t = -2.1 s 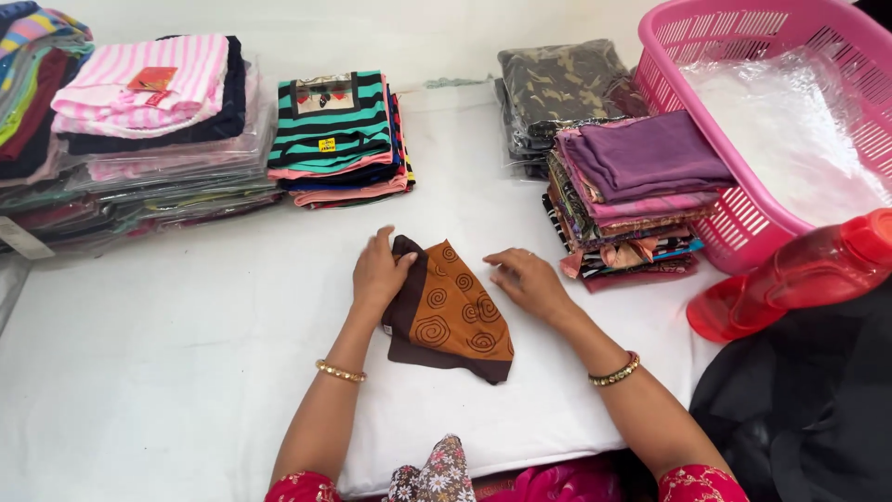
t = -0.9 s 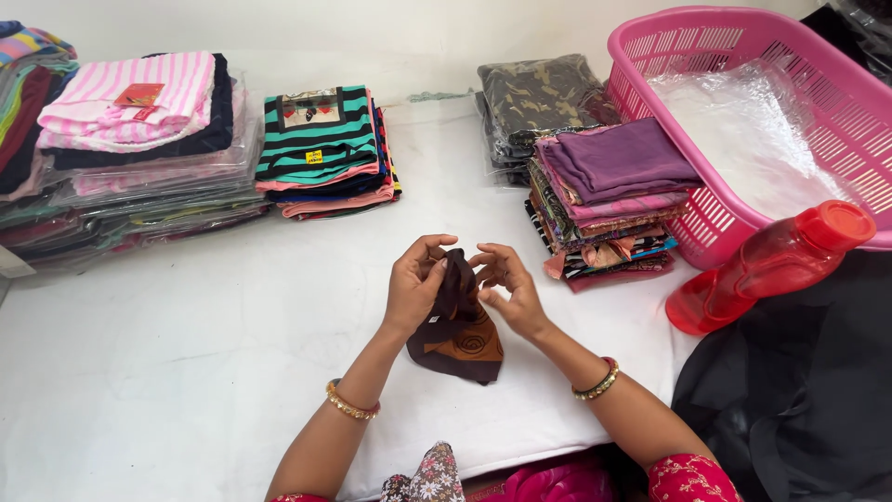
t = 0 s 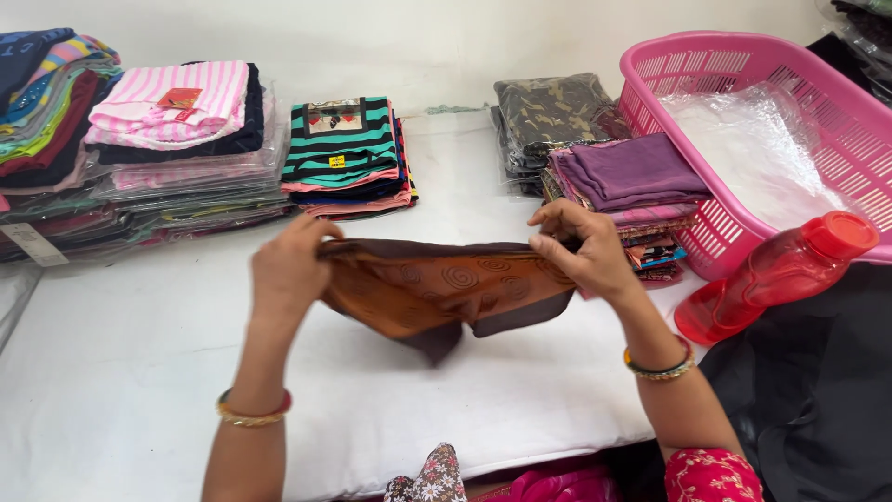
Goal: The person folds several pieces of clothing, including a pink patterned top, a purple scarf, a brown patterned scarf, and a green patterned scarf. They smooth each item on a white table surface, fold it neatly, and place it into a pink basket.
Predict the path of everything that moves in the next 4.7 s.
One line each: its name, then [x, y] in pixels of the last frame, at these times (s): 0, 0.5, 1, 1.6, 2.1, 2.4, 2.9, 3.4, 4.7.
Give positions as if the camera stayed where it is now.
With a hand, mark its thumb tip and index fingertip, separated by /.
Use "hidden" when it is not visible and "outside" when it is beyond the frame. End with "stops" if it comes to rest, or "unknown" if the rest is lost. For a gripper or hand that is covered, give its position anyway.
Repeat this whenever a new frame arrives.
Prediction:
orange-brown spiral-patterned scarf: [446, 287] [385, 296] [416, 348] [396, 214] [395, 301] [403, 302] [397, 324] [386, 300] [376, 215]
left hand: [320, 258]/[338, 238] [134, 326]/[138, 294] [57, 294]/[62, 284] [42, 227]/[19, 227] [193, 450]/[201, 437] [234, 462]/[236, 455] [214, 393]/[213, 385] [241, 284]/[230, 282] [184, 228]/[176, 219]
right hand: [537, 242]/[538, 228] [674, 262]/[647, 230] unknown

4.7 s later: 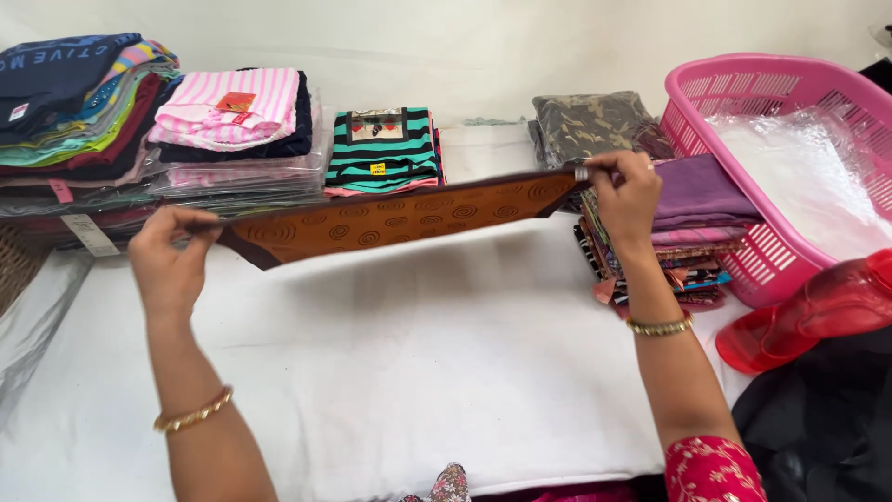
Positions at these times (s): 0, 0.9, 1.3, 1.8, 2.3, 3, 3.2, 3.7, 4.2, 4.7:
orange-brown spiral-patterned scarf: [404, 220] [422, 332] [417, 324] [414, 320] [412, 318] [407, 320] [388, 326] [369, 330] [403, 315] [429, 314]
left hand: [216, 225]/[209, 216] [267, 382]/[262, 382] [269, 362]/[262, 368] [271, 351]/[261, 355] [267, 342]/[257, 344] [294, 359]/[272, 338] [283, 367]/[244, 348] [283, 353]/[244, 364] [361, 306]/[348, 299] [422, 294]/[413, 291]
right hand: [597, 165]/[594, 159] [576, 310]/[576, 306] [554, 285]/[558, 283] [550, 274]/[557, 271] [543, 261]/[551, 253] [523, 254]/[532, 237] [463, 273]/[467, 252] [432, 283]/[432, 251] [489, 294]/[486, 272] [488, 298]/[487, 283]

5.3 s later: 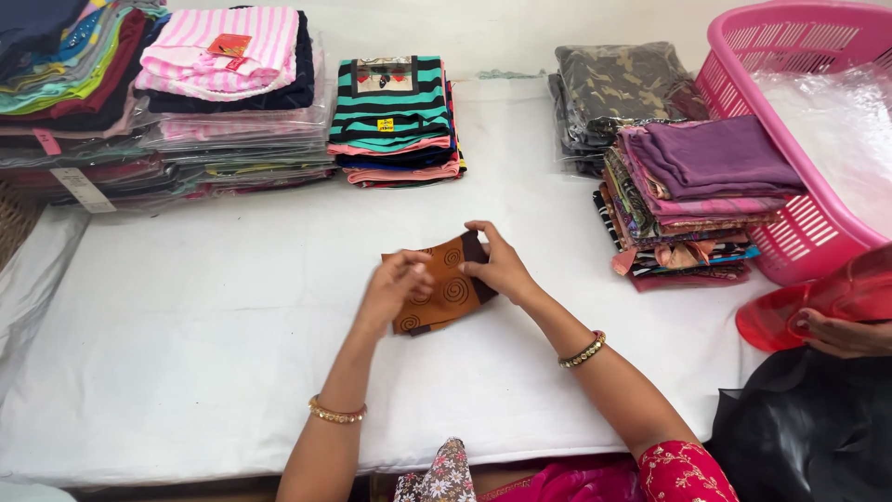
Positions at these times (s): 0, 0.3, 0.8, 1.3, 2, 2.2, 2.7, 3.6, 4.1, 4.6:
orange-brown spiral-patterned scarf: [440, 284] [444, 255] [544, 258] [755, 139] [712, 165] [689, 182] [711, 163] [733, 162] stops
green paisley scarf with mauve border: hidden hidden [842, 311] [842, 311] [842, 311] [842, 311] [842, 311] [857, 313] [618, 251] [433, 315]
left hand: [419, 265]/[423, 260] [410, 252]/[446, 250] [531, 239]/[538, 221] [691, 142]/[698, 101] [697, 157]/[720, 117] [693, 213]/[690, 158] [698, 204]/[686, 150] [522, 334]/[532, 290] [548, 348]/[543, 263] [425, 290]/[423, 267]
right hand: [459, 269]/[466, 227] [440, 258]/[437, 206] [591, 251]/[605, 217] [802, 144]/[852, 99] [701, 147]/[710, 121] [688, 177]/[700, 145] [717, 183]/[735, 151] [855, 316]/[850, 302] [605, 357]/[571, 340] [496, 340]/[485, 253]

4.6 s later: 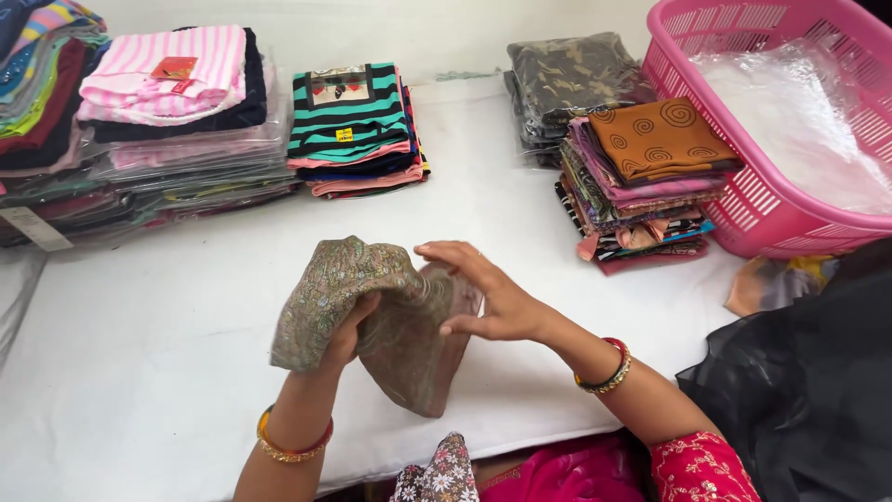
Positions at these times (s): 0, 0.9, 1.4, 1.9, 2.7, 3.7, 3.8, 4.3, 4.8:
green paisley scarf with mauve border: [383, 314] [454, 319] [437, 238] [414, 214] [444, 343] [446, 305] [452, 305] [430, 326] [426, 318]
left hand: [373, 291]/[369, 268] [432, 307]/[433, 273] [257, 239]/[273, 211] [232, 259]/[240, 238] [294, 385]/[302, 381] [323, 355]/[335, 331] [307, 352]/[320, 330] [301, 334]/[301, 293] [402, 362]/[403, 327]
right hand: [442, 331]/[425, 248] [512, 269]/[487, 243] [589, 134]/[576, 122] [598, 196]/[583, 184] [593, 319]/[582, 307] [577, 300]/[567, 286] [591, 286]/[584, 275] [542, 265]/[540, 253] [527, 281]/[530, 226]

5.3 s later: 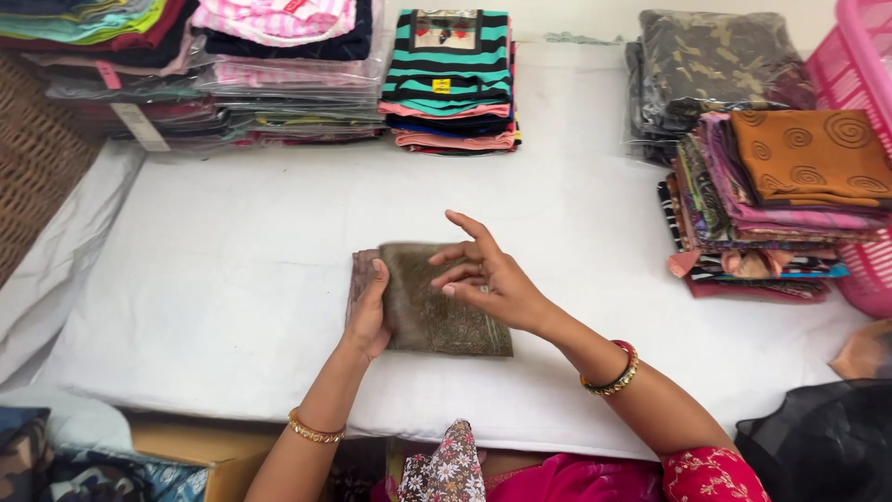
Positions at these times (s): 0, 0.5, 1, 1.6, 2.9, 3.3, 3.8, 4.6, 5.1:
green paisley scarf with mauve border: [435, 300] [421, 296] [419, 296] [416, 290] [831, 148] [855, 146] [799, 175] [811, 153] [811, 153]
small grey and peach cloth: [864, 353] [864, 353] [864, 353] [864, 353] [864, 353] [864, 353] [864, 353] [840, 353] [860, 349]
left hand: [378, 261]/[414, 261] [378, 279]/[350, 233] [379, 269]/[345, 226] [376, 286]/[342, 225] [728, 186]/[723, 118] [786, 144]/[836, 89] [777, 208]/[773, 143] [778, 193]/[787, 128] [545, 280]/[556, 243]
right hand: [453, 288]/[455, 213] [481, 278]/[479, 230] [464, 271]/[473, 216] [457, 293]/[458, 227] [884, 155]/outside [804, 132]/[806, 96] [788, 167]/[805, 139] [824, 358]/[862, 328] outside

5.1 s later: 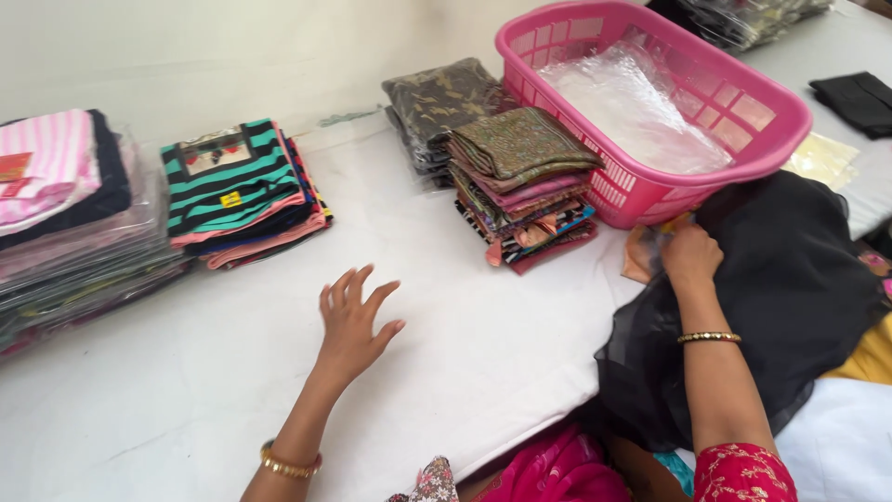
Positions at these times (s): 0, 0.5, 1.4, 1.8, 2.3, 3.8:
small grey and peach cloth: [644, 252] [685, 224] [415, 353] [381, 268] [406, 343] [379, 333]
left hand: [403, 323]/[396, 288] [323, 354]/[312, 323] [369, 360]/[346, 285] [345, 286]/[348, 274] [407, 398]/[399, 349] [355, 365]/[356, 365]
right hand: [667, 234]/[679, 227] [728, 211]/[729, 206] [394, 306]/[402, 301] [405, 213]/[410, 208] [474, 315]/[459, 315] [398, 323]/[370, 295]

